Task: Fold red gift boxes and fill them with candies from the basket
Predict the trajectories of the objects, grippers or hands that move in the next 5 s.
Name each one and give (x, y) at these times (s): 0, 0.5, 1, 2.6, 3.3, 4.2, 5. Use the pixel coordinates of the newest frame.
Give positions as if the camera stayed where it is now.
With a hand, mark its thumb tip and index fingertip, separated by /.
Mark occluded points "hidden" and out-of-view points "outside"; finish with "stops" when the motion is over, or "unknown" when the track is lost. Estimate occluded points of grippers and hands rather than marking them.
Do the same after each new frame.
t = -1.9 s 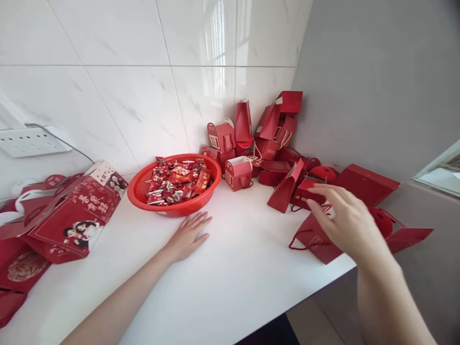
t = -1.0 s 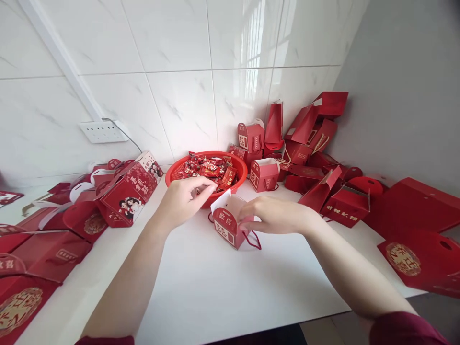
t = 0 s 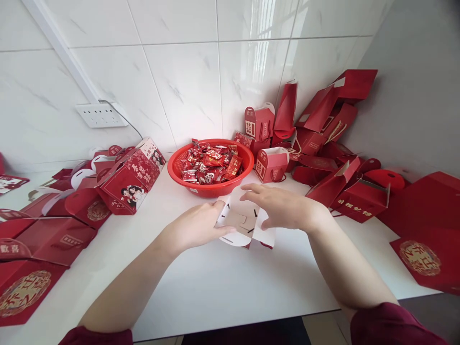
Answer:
small red gift box with cord handles: (241, 223) (239, 223) (238, 223) (222, 211) (221, 208) (227, 213) (227, 210)
red wrapped candy packet: hidden hidden hidden hidden (215, 174) (226, 217) (225, 214)
left hand: (233, 228)/(226, 216) (229, 214)/(215, 232) (245, 241)/(247, 197) (224, 228)/(214, 194) (224, 226)/(214, 193) (229, 229)/(220, 193) (229, 229)/(221, 194)
right hand: (265, 225)/(241, 202) (263, 217)/(254, 221) (257, 206)/(248, 215) (214, 192)/(216, 194) (224, 180)/(220, 175) (242, 179)/(235, 183) (229, 170)/(221, 164)

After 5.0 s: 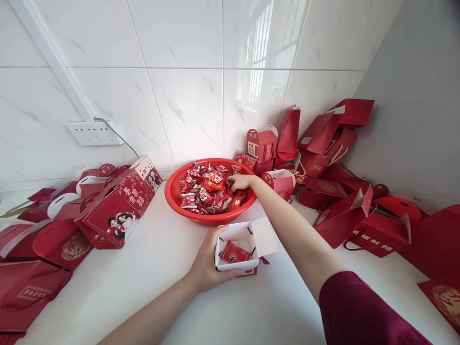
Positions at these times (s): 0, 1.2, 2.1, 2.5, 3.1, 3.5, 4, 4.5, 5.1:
small red gift box with cord handles: (238, 250) (240, 266) (232, 248) (235, 250) (236, 250) (237, 253) (237, 253) (236, 250) (239, 250)
red candy packet with pale lettering: (238, 196) (265, 238) (230, 250) (233, 253) (235, 254) (235, 255) (236, 258) (235, 253) (239, 253)
red and white wrapped candy: hidden hidden hidden hidden hidden hidden (206, 203) (236, 195) (258, 196)
left hand: (240, 275)/(229, 227) (241, 299)/(223, 241) (232, 263)/(222, 225) (234, 272)/(225, 227) (237, 276)/(227, 228) (239, 282)/(228, 233) (238, 281)/(227, 231) (239, 269)/(229, 226) (241, 271)/(232, 225)
right hand: (234, 193)/(225, 187) (273, 255)/(256, 243) (204, 202)/(198, 204) (226, 198)/(220, 200) (212, 196)/(206, 201) (207, 208)/(200, 201) (209, 208)/(208, 205) (233, 210)/(226, 199) (262, 217)/(246, 197)

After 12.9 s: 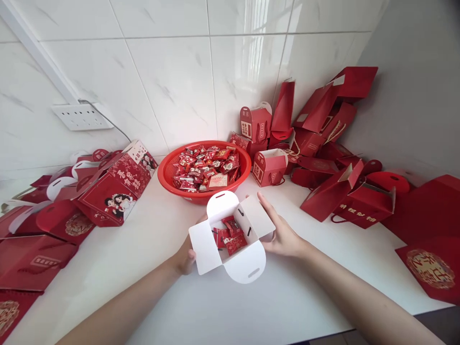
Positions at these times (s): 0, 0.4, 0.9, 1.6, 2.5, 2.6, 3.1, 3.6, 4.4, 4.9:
small red gift box with cord handles: (231, 237) (227, 240) (228, 239) (230, 246) (223, 241) (222, 239) (225, 246) (210, 246) (130, 255) hidden
left hand: (193, 253)/(214, 215) (191, 216)/(214, 216) (215, 239)/(224, 217) (211, 229)/(226, 224) (207, 211)/(215, 203) (208, 211)/(216, 202) (219, 237)/(232, 222) (212, 256)/(213, 222) (129, 263)/(134, 236) unknown
right hand: (251, 242)/(259, 193) (247, 249)/(246, 212) (247, 229)/(243, 210) (261, 261)/(260, 258) (245, 247)/(242, 228) (245, 249)/(240, 241) (240, 252)/(233, 236) (219, 244)/(212, 238) (211, 255)/(203, 236) (210, 258)/(199, 238)

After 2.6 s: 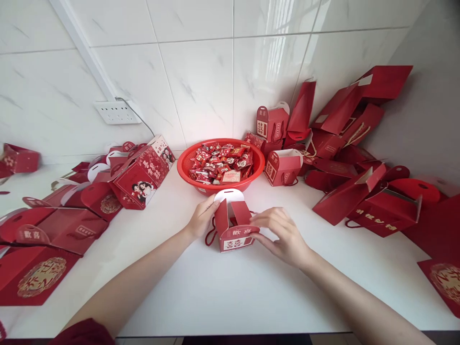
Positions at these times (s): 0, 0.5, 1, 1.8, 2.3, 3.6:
small red gift box with cord handles: (234, 225) (236, 231) (223, 229) (152, 230) hidden hidden
left hand: (222, 199)/(229, 193) (231, 222)/(244, 210) (224, 238)/(226, 209) (152, 237)/(156, 215) unknown
right hand: (255, 236)/(251, 227) (249, 238)/(245, 222) (231, 229)/(225, 223) (222, 240)/(216, 222) (221, 242)/(212, 224) (221, 248)/(210, 233)

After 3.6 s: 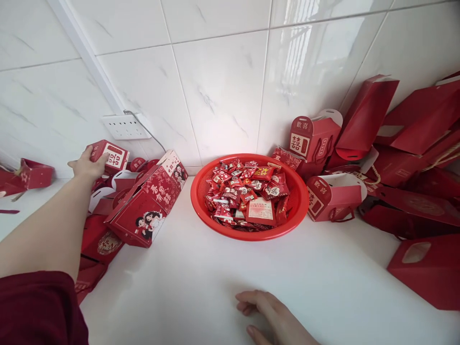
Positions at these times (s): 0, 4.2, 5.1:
small red gift box with cord handles: (335, 196) (331, 194) outside
right hand: (257, 333)/(239, 304) (339, 197)/(339, 178) outside

